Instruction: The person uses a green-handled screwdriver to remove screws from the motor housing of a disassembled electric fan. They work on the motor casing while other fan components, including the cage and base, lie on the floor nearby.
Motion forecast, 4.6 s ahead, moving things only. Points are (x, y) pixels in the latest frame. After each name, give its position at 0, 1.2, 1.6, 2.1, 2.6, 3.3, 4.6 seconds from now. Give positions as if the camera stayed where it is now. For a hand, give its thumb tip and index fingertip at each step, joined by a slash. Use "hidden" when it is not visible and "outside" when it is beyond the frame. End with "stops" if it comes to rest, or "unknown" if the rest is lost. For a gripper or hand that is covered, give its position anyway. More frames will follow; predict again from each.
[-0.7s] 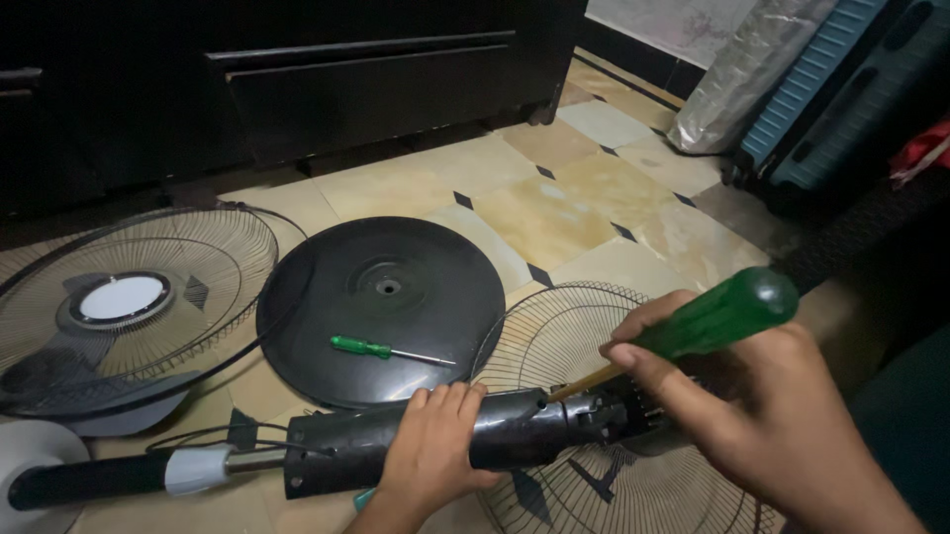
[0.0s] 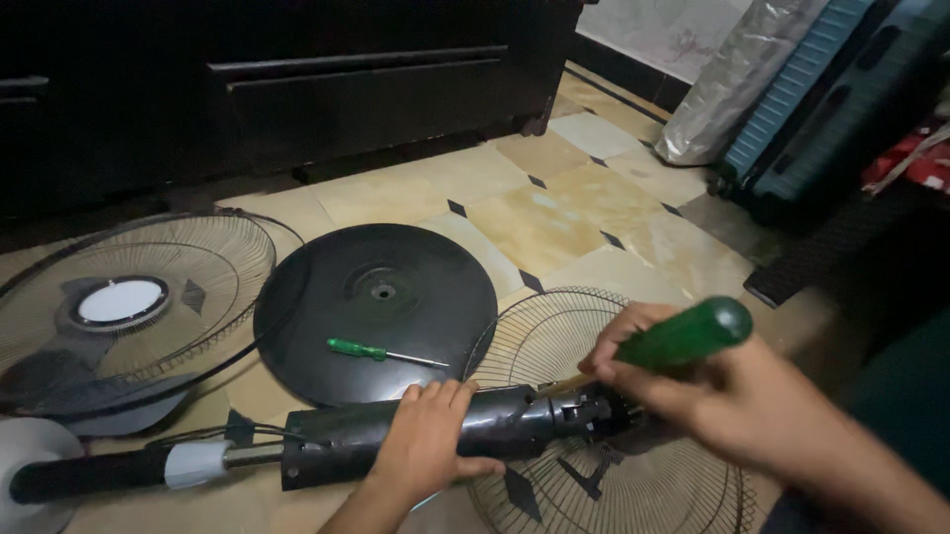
large green-handled screwdriver: (646, 349) (598, 269) (572, 250) (580, 255) (576, 256) (573, 262) (604, 260)
left hand: (500, 475)/(468, 383) (553, 349)/(556, 343) (550, 348)/(551, 341) (550, 351)/(553, 341) (550, 353)/(540, 347) (554, 351)/(551, 345) (550, 354)/(550, 346)
right hand: (611, 382)/(602, 376) (599, 114)/(589, 189) (593, 80)/(593, 183) (614, 29)/(567, 146) (629, 70)/(620, 192) (518, 212)/(592, 211) (597, 238)/(641, 207)

